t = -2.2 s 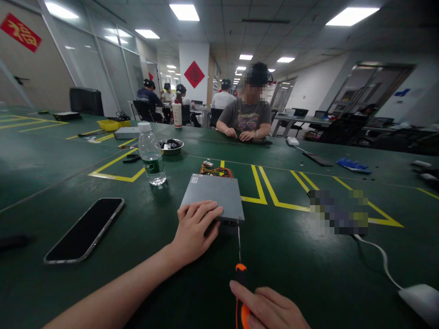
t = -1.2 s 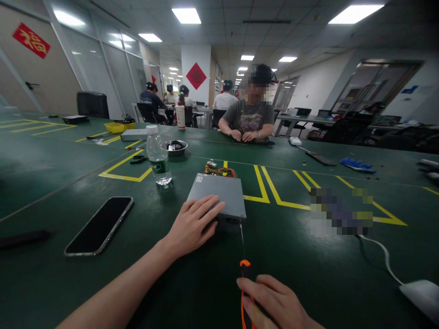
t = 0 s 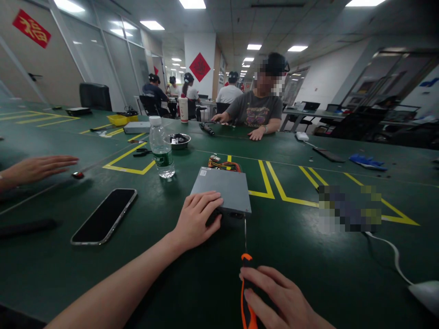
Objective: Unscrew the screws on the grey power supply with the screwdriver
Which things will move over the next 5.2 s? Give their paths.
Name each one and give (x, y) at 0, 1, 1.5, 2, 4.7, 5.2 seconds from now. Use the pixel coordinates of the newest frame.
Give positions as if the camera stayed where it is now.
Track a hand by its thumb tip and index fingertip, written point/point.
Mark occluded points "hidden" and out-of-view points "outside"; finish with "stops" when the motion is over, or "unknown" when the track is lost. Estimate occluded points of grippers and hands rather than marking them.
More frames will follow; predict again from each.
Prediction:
orange and black screwdriver: (247, 267) (246, 266) (246, 266) (241, 268) hidden (231, 266)
right hand: (255, 311)/(245, 296) (255, 309)/(237, 299) (252, 306)/(241, 299) (253, 323)/(244, 303) unknown

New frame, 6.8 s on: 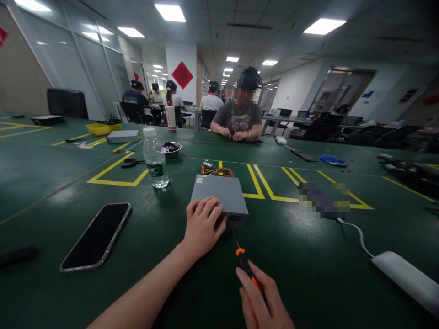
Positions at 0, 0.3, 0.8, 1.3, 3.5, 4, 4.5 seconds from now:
orange and black screwdriver: (244, 260) (239, 262) (242, 261) (243, 259) hidden (261, 264) (262, 262)

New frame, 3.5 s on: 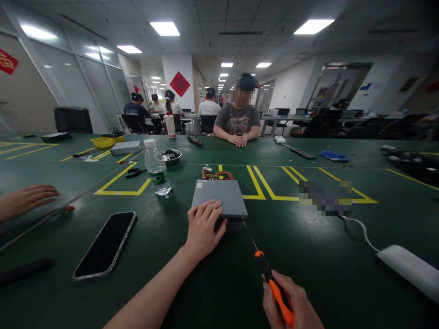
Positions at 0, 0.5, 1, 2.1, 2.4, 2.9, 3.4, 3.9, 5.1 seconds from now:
orange and black screwdriver: hidden (262, 262) (263, 260) (262, 262) (264, 263) (259, 264) (246, 264) (246, 261) (232, 264)

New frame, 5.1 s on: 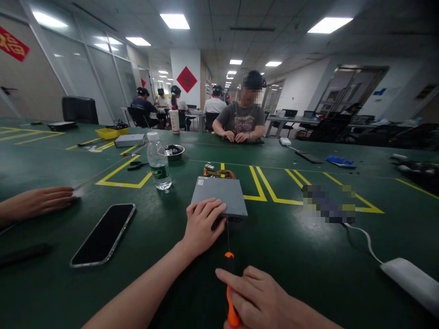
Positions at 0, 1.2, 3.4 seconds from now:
right hand: (230, 325)/(232, 303) (235, 311)/(221, 302) (235, 307)/(228, 294)

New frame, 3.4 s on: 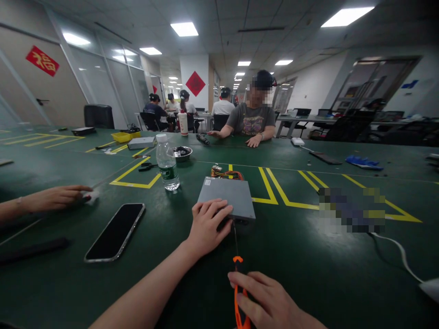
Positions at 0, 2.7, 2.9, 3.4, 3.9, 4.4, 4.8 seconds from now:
orange and black screwdriver: (239, 269) hidden (250, 268) (250, 269) (252, 270) stops

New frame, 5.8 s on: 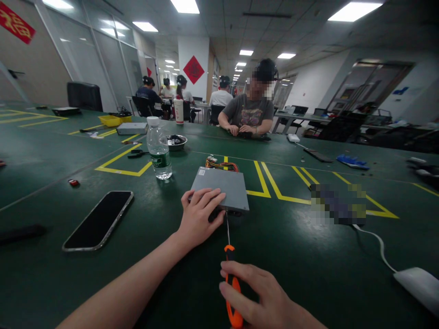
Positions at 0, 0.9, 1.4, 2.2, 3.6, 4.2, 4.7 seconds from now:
orange and black screwdriver: (230, 259) (225, 259) (225, 260) (228, 260) hidden (231, 259) (248, 265)
right hand: (228, 316)/(224, 288) (226, 316)/(217, 294) (220, 326)/(216, 294) (226, 328)/(225, 298) unknown

